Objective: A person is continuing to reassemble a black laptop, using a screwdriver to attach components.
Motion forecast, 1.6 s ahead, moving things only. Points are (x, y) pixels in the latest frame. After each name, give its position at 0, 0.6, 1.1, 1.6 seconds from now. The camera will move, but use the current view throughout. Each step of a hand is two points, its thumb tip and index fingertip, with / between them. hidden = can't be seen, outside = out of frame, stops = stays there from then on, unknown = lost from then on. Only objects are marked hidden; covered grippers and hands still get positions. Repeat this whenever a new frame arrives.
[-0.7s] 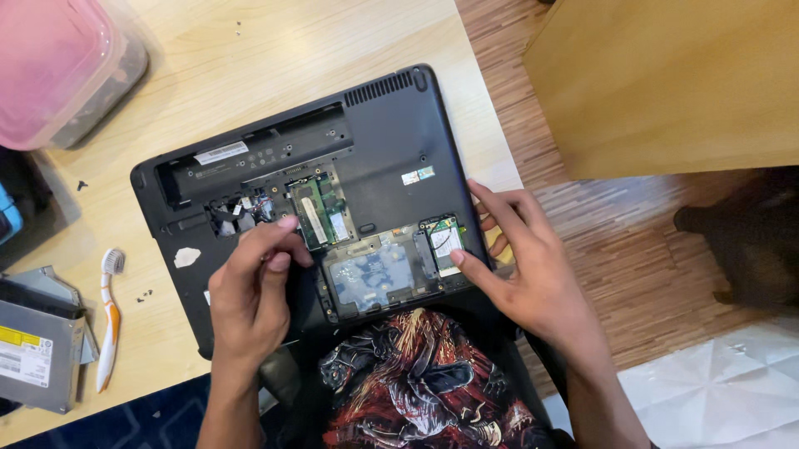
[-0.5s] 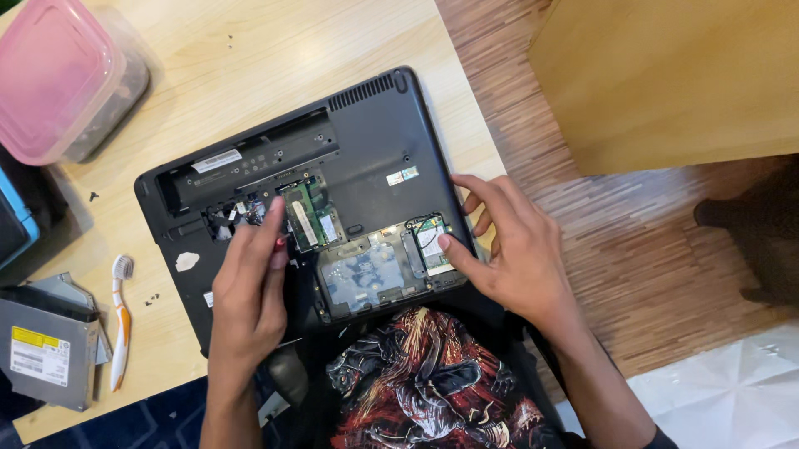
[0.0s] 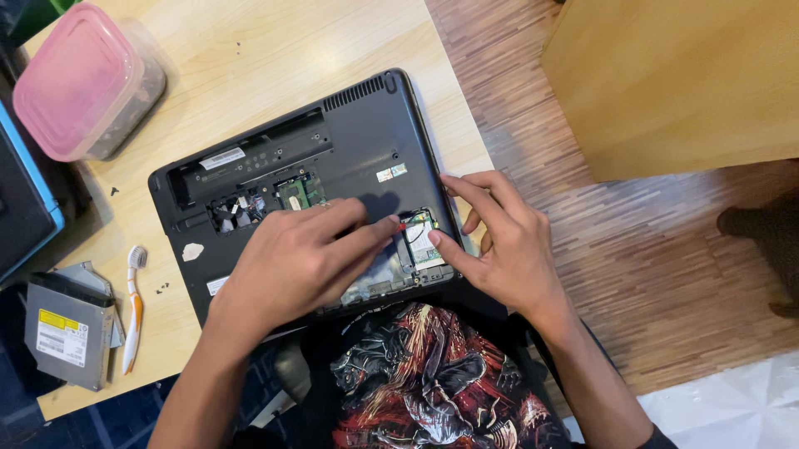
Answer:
black laptop: (310, 207) (306, 223) (297, 233) (321, 229)
red screwdriver: (390, 228) (250, 264) (161, 287) (177, 253)
left hand: (380, 245)/(394, 218) (382, 255)/(390, 228) (194, 283)/(183, 279) (215, 248)/(198, 243)
right hand: (431, 231)/(441, 181) (430, 241)/(435, 191) (438, 242)/(440, 187) (434, 172)/(445, 131)

